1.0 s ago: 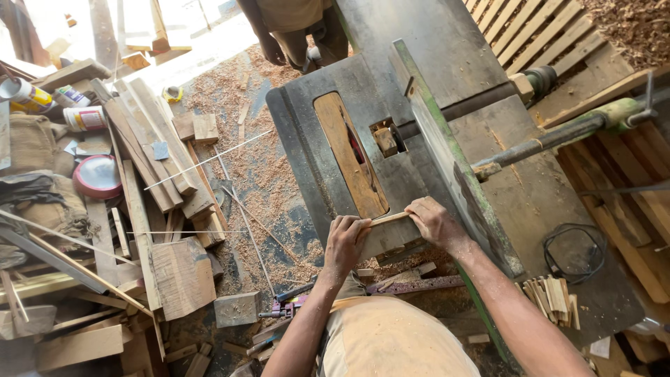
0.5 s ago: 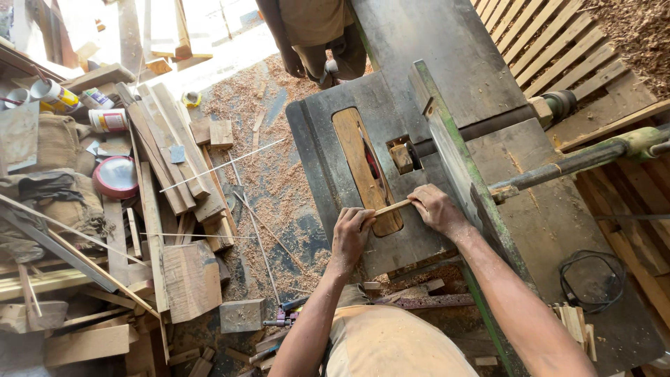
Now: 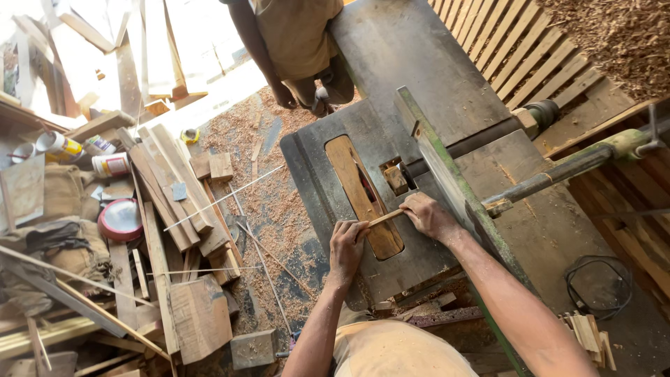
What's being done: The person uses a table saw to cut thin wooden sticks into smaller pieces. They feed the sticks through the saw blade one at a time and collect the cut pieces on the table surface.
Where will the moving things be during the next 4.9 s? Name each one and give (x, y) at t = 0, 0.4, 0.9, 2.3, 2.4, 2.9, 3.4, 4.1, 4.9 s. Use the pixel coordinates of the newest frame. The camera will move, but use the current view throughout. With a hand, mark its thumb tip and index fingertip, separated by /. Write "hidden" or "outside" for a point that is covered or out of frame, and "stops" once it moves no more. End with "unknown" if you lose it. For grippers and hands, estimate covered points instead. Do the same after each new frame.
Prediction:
thin wooden sticks: (384, 218) (383, 215) (369, 231) (399, 255) (400, 254) (392, 256) (393, 240) (392, 227) (387, 219)
short wooden stick pieces: hidden hidden (411, 230) outside stops
left hand: (367, 229)/(365, 221) (366, 226)/(364, 218) (363, 237)/(360, 231) (390, 262)/(388, 253) (391, 262)/(389, 253) (379, 264)/(380, 254) (381, 248)/(377, 242) (380, 237)/(374, 232) (375, 228)/(369, 223)
right hand: (405, 211)/(403, 206) (402, 207)/(400, 203) (416, 231)/(417, 229) (420, 265)/(420, 257) (412, 259)/(412, 250) (408, 256)/(409, 252) (408, 233)/(407, 230) (410, 221)/(408, 217) (404, 212)/(403, 207)

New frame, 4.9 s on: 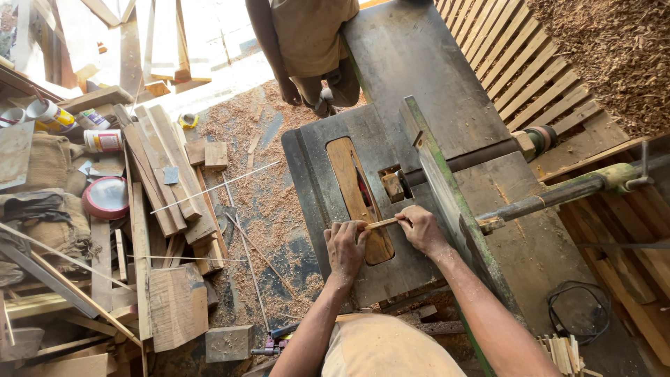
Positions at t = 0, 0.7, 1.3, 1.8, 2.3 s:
thin wooden sticks: (381, 223) (379, 224) (378, 220) (353, 219) (348, 219)
short wooden stick pieces: hidden hidden hidden (400, 230) (429, 273)
left hand: (368, 231)/(364, 225) (366, 233)/(362, 228) (363, 227)/(359, 223) (352, 223)/(345, 220) (347, 223)/(341, 221)
right hand: (399, 219)/(398, 214) (396, 220)/(396, 215) (395, 217)/(395, 213) (408, 236)/(410, 232) (432, 285)/(434, 282)

